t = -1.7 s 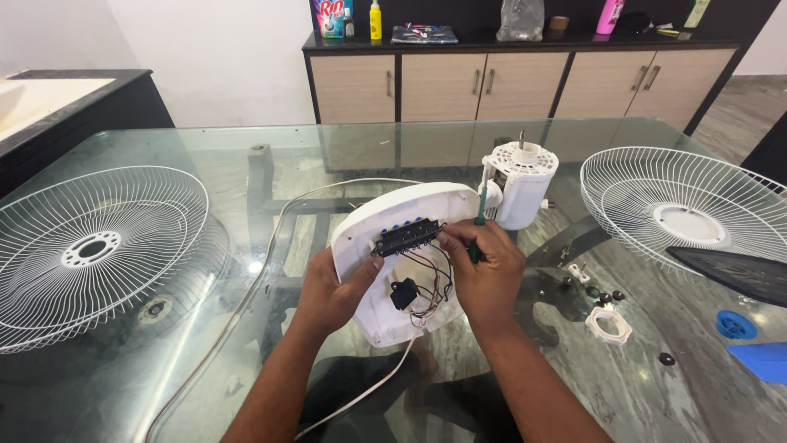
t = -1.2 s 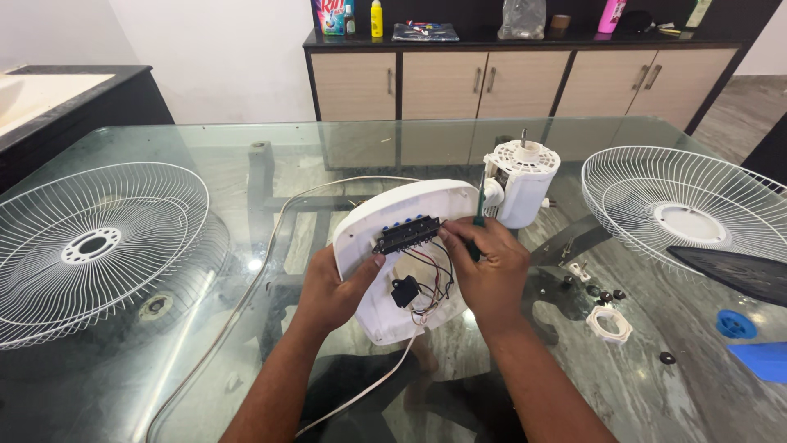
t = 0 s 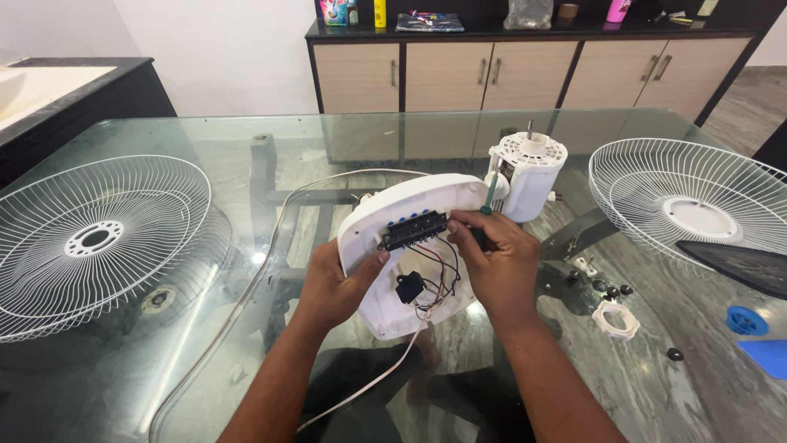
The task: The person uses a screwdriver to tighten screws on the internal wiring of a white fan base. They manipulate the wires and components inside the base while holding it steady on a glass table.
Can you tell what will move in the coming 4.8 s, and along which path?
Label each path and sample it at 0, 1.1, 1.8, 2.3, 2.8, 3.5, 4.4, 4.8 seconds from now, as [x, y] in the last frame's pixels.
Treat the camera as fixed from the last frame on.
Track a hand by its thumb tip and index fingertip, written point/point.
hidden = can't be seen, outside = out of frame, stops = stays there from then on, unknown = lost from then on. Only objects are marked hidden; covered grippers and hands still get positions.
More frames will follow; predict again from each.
white fan base: [408, 253] [409, 251] [393, 238] stops
green screwdriver: [487, 204] [491, 207] [474, 227] [470, 236] [471, 234] stops
left hand: [384, 256]/[382, 248] [382, 252]/[380, 245] [365, 241]/[364, 230] [364, 240]/[363, 229] [367, 241]/[364, 230] stops
right hand: [453, 224]/[455, 213] [454, 223]/[461, 206] [469, 230]/[474, 211] [463, 234]/[469, 225] [461, 232]/[469, 223] [463, 236]/[475, 226] [466, 236]/[483, 225] [467, 228]/[479, 225]

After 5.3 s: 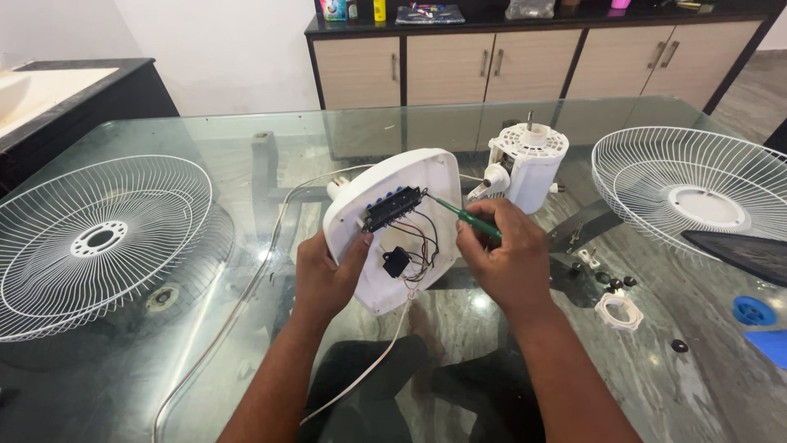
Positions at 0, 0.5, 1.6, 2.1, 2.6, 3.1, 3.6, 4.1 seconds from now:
right hand: [462, 222]/[475, 212] [466, 212]/[473, 223] [463, 226]/[475, 220] [462, 223]/[464, 215] [468, 221]/[459, 221] [458, 229]/[456, 211] stops

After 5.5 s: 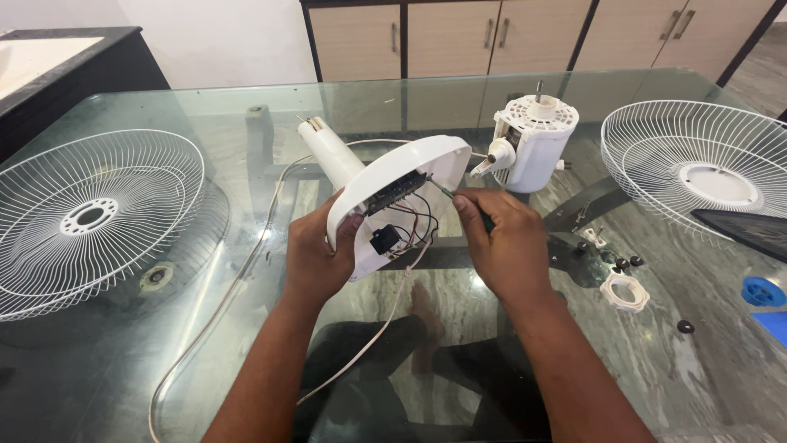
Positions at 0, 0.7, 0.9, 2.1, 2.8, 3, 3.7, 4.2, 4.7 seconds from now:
white fan base: [391, 199] [396, 203] [394, 202] [394, 207] [397, 207] [397, 209] [401, 207] [396, 205] [397, 215]
green screwdriver: [465, 203] [462, 202] [466, 213] [471, 214] [477, 217] [474, 220] [474, 205] [473, 208] [481, 209]
left hand: [358, 216]/[356, 189] [360, 217]/[360, 193] [358, 216]/[359, 192] [356, 217]/[356, 209] [364, 224]/[361, 215] stops
right hand: [458, 200]/[459, 196] [466, 206]/[458, 210] [461, 214]/[469, 209] [462, 215]/[475, 212] [469, 215]/[476, 210] [469, 221]/[484, 216] [472, 199]/[475, 206] [467, 214]/[473, 201] [470, 202]/[486, 196]

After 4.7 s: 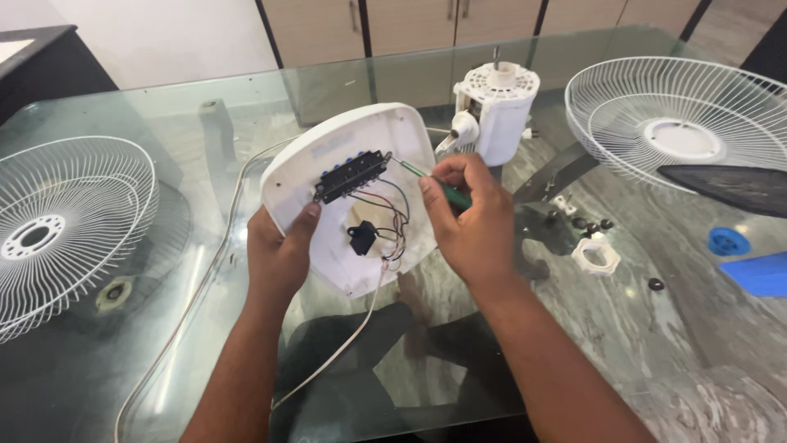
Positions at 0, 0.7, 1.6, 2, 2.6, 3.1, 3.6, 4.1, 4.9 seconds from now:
green screwdriver: [433, 183] [434, 203] [443, 200] [440, 193] [443, 187] stops
left hand: [313, 204]/[314, 198] [315, 204]/[321, 201] [316, 206]/[320, 198] [331, 216]/[329, 198] [328, 220]/[330, 199] [320, 243]/[329, 213] [318, 243]/[329, 213] [318, 246]/[329, 218] [318, 248]/[328, 211]
right hand: [421, 177]/[437, 169] [416, 198]/[422, 188] [432, 197]/[438, 183] [430, 191]/[435, 178] [429, 184]/[437, 171] [432, 181]/[441, 168] [431, 174]/[449, 171] [426, 175]/[440, 180] [434, 179]/[443, 174]

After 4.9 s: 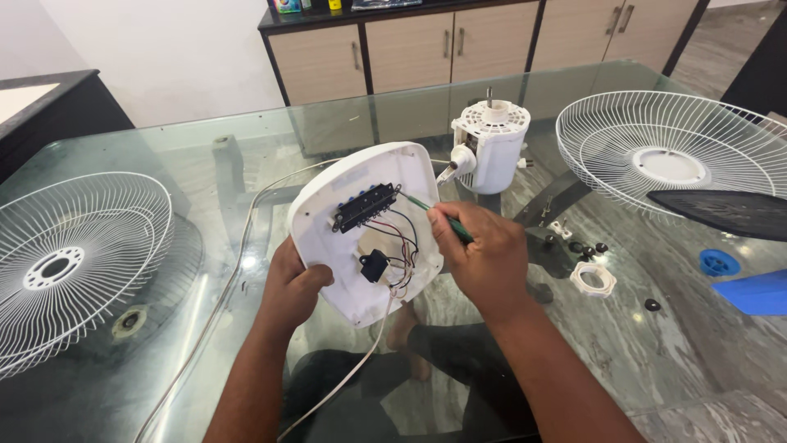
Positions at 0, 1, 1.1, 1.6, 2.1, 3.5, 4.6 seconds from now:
white fan base: [366, 231] [360, 232] [361, 229] [359, 231] [360, 232] [375, 255] [377, 230]
green screwdriver: [440, 217] [429, 221] [431, 217] [434, 222] [437, 220] hidden [411, 204]
left hand: [323, 277]/[333, 242] [318, 278]/[326, 245] [319, 277]/[327, 246] [315, 277]/[323, 249] [318, 276]/[327, 258] [327, 269]/[342, 229] [331, 257]/[340, 232]
right hand: [431, 213]/[440, 208] [421, 222]/[430, 206] [422, 220]/[431, 208] [426, 218]/[436, 212] [430, 219]/[439, 209] [422, 227]/[418, 226] [423, 248]/[413, 225]

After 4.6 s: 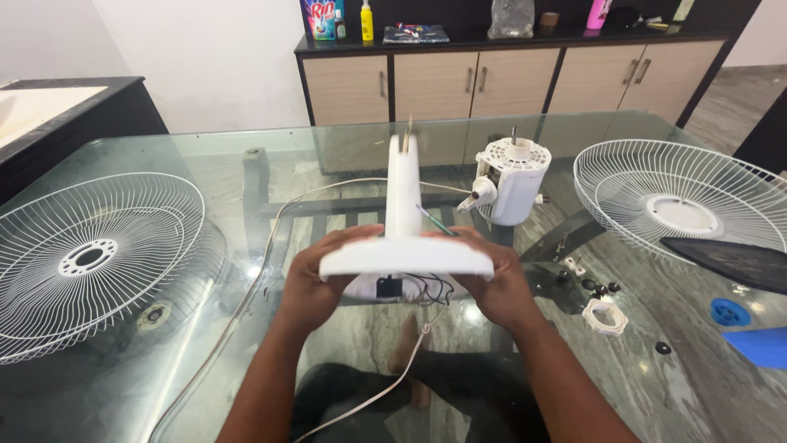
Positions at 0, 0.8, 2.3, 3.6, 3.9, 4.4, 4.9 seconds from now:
white fan base: [403, 246] [409, 256] [410, 260] [409, 261] [411, 261] [407, 261] [404, 262]
green screwdriver: [439, 224] [451, 238] [449, 256] stops
left hand: [358, 268]/[369, 245] [356, 285]/[374, 244] [401, 269]/[360, 242] [395, 267]/[361, 242] [400, 268]/[356, 241] [398, 269]/[359, 244] [399, 275]/[346, 243]
right hand: [446, 267]/[438, 245] [473, 274]/[442, 237] [425, 271]/[446, 237] [435, 271]/[444, 240] [429, 270]/[443, 239] [414, 273]/[443, 240] [419, 270]/[442, 242]

